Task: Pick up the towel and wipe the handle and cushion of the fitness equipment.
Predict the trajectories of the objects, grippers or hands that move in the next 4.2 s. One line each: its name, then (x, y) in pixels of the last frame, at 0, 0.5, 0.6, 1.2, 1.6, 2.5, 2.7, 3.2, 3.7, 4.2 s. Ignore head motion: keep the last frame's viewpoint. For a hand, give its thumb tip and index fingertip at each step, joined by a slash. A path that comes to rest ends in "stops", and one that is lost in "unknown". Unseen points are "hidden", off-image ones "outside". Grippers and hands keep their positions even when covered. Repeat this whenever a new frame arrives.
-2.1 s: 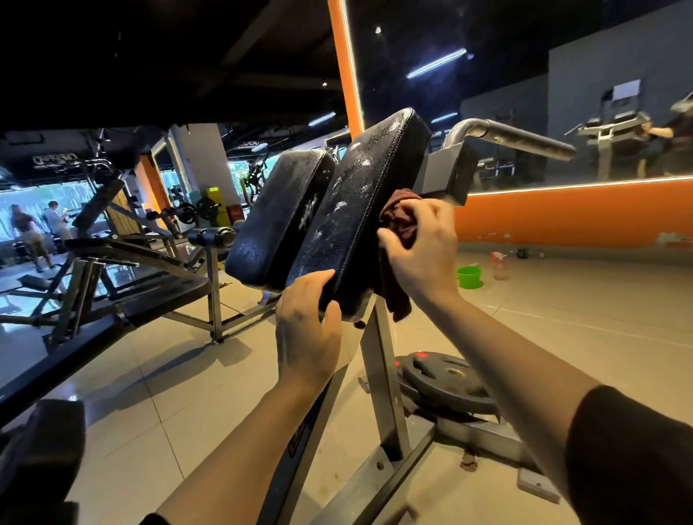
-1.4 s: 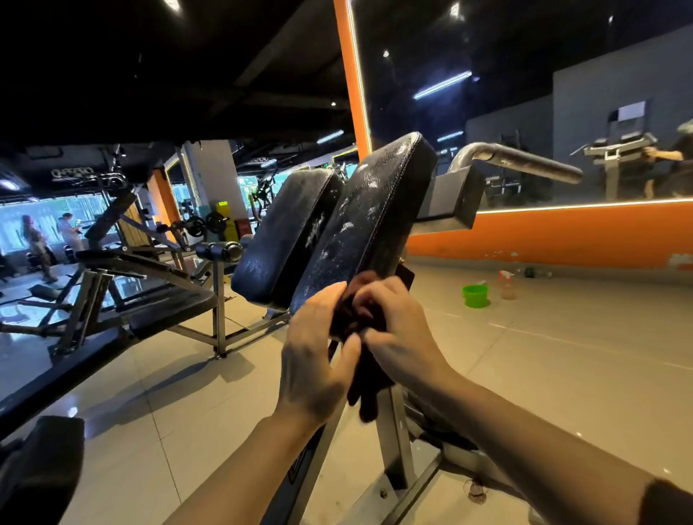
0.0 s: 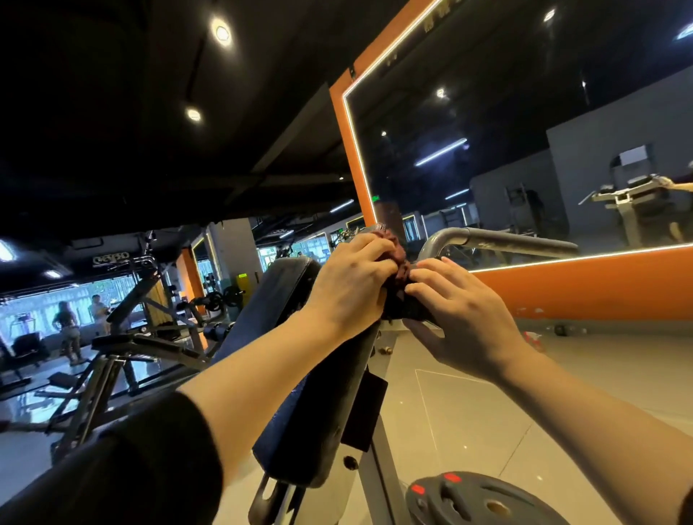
dark maroon towel: (392, 263) (383, 296) (375, 337) (367, 344) (362, 365) (337, 454) (359, 407) (368, 372) (388, 353) (398, 279)
left hand: (386, 283)/(391, 269) (388, 335)/(381, 314) (381, 365)/(373, 354) (361, 380)/(365, 360) (355, 394)/(357, 376) (323, 489)/(333, 453) (347, 445)/(351, 407) (354, 386)/(359, 359) (372, 381)/(379, 360) (387, 269)/(395, 249)
right hand: (405, 321)/(408, 296) (405, 324)/(406, 296) (407, 325)/(409, 293) (417, 323)/(413, 290) (421, 324)/(413, 287) (416, 338)/(402, 277) (423, 336)/(402, 276) (421, 332)/(402, 273) (431, 343)/(413, 288) (433, 339)/(417, 290)

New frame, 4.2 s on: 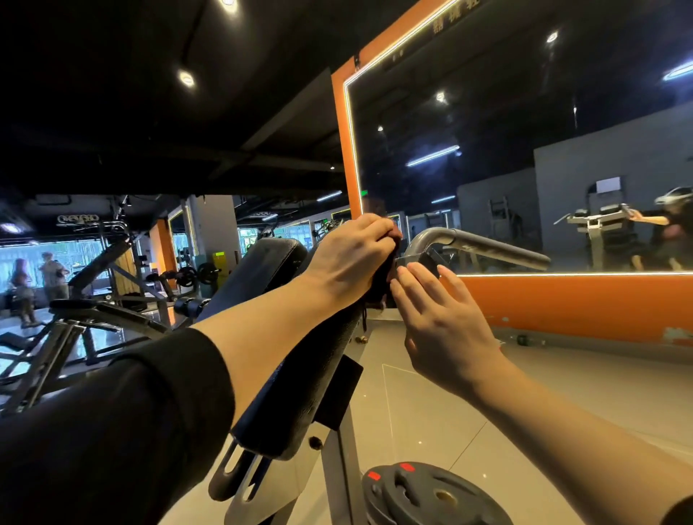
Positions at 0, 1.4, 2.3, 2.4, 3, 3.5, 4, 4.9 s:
dark maroon towel: (384, 271) (323, 408) (309, 425) (301, 455) (493, 318) (488, 287) (469, 260) (472, 251)
left hand: (375, 259)/(385, 242) (312, 443)/(321, 422) (295, 480)/(308, 451) (299, 506)/(314, 484) (496, 304)/(483, 243) (479, 264)/(476, 247) (458, 274)/(466, 226) (448, 274)/(469, 229)
right hand: (411, 330)/(401, 283) (394, 373)/(382, 305) (332, 435)/(313, 358) (352, 435)/(330, 365) (487, 301)/(487, 248) (496, 285)/(502, 253) (479, 259)/(483, 235) (468, 256)/(472, 240)

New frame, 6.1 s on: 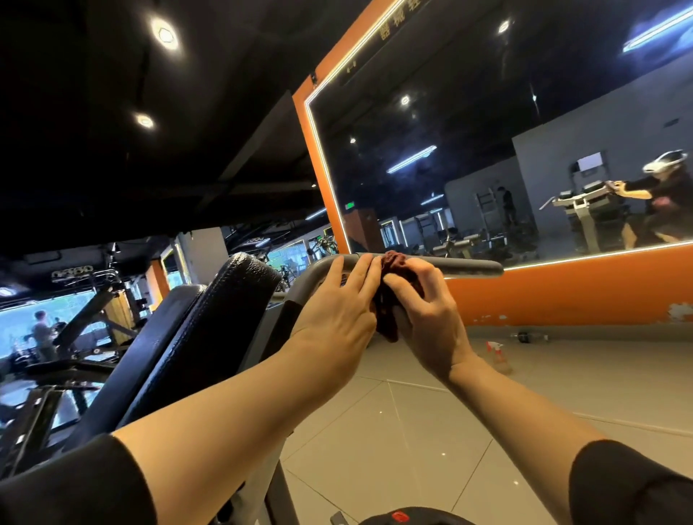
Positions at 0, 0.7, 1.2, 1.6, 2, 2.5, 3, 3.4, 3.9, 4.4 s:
dark maroon towel: (391, 290) (408, 288) (444, 298) (448, 304) (460, 297) (466, 283) (476, 287) (483, 290) (461, 293) (399, 290)
left hand: (369, 323)/(389, 281) (387, 319)/(405, 285) (397, 323)/(407, 299) (388, 342)/(401, 312) (408, 330)/(423, 277) (415, 320)/(422, 266) (414, 318)/(429, 261) (417, 317)/(429, 261) (435, 323)/(442, 257) (354, 345)/(358, 273)
right hand: (398, 291)/(397, 273) (414, 295)/(414, 276) (450, 292)/(450, 281) (443, 301)/(452, 287) (454, 296)/(468, 278) (457, 287)/(470, 270) (481, 295)/(486, 282) (473, 294)/(484, 277) (461, 285)/(478, 264) (384, 285)/(395, 267)

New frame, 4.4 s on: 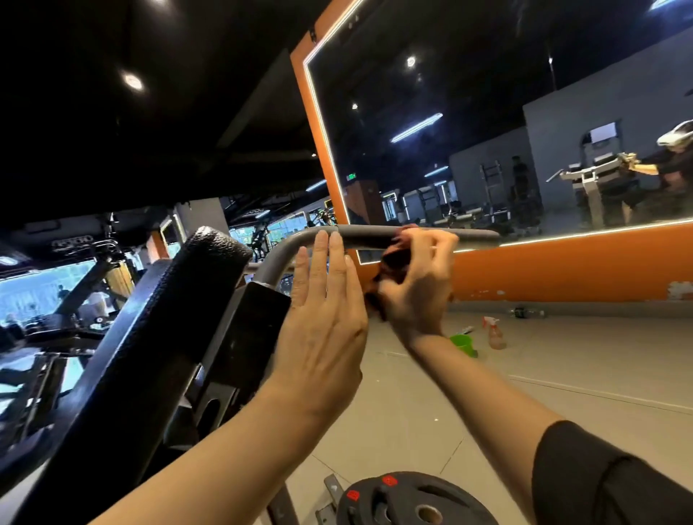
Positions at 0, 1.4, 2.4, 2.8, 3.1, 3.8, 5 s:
dark maroon towel: (390, 265) (400, 283) (423, 283) (415, 287) (436, 254) (481, 270) (377, 269)
left hand: (339, 322)/(344, 246) (289, 313)/(297, 275) (345, 327)/(372, 251) (363, 306)/(390, 240) (381, 296)/(401, 230) (377, 296)/(399, 233) (345, 327)/(333, 251)
right hand: (374, 259)/(386, 240) (399, 278)/(412, 260) (414, 264)/(420, 251) (421, 264)/(424, 253) (420, 259)/(423, 249) (477, 267)/(481, 253) (369, 254)/(372, 247)

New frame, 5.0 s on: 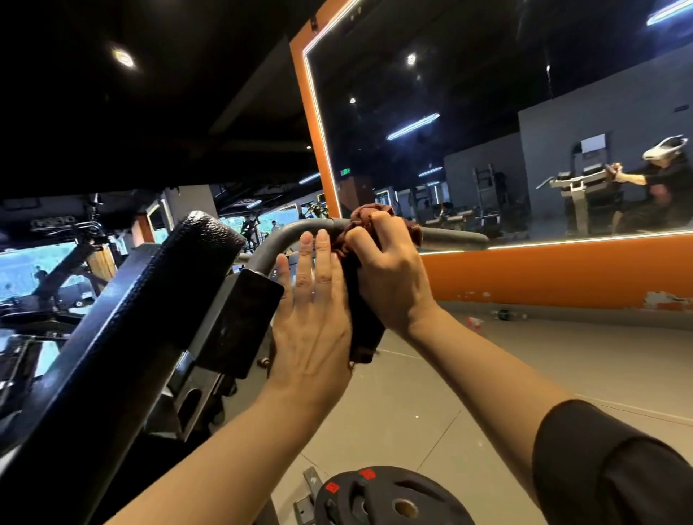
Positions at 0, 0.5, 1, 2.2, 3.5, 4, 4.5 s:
dark maroon towel: (366, 265) (349, 256) (387, 278) (460, 291) (413, 211) (403, 242) (487, 253)
right hand: (358, 249)/(362, 242) (319, 254)/(324, 248) (388, 250)/(395, 253) (471, 262)/(476, 256) (380, 227)/(376, 210) (416, 247)/(408, 216) (492, 253)/(488, 231)

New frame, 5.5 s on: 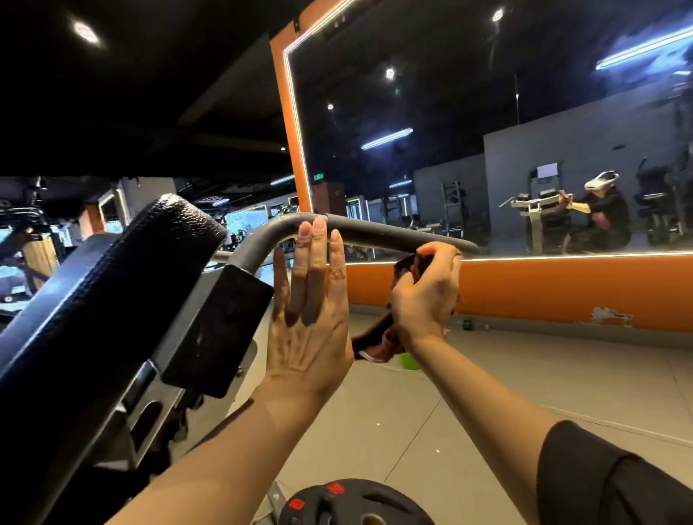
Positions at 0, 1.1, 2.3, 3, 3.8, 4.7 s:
dark maroon towel: (394, 305) (385, 328) (375, 272) (442, 289) (396, 262) (107, 356)
left hand: (335, 298)/(316, 228) (363, 324)/(364, 266) (337, 307)/(351, 241) (390, 303)/(401, 244) (357, 325)/(348, 251) (50, 452)/outside
right hand: (413, 267)/(422, 250) (364, 295)/(369, 274) (381, 271)/(382, 267) (444, 279)/(446, 279) (377, 248)/(374, 249) (106, 210)/(33, 143)

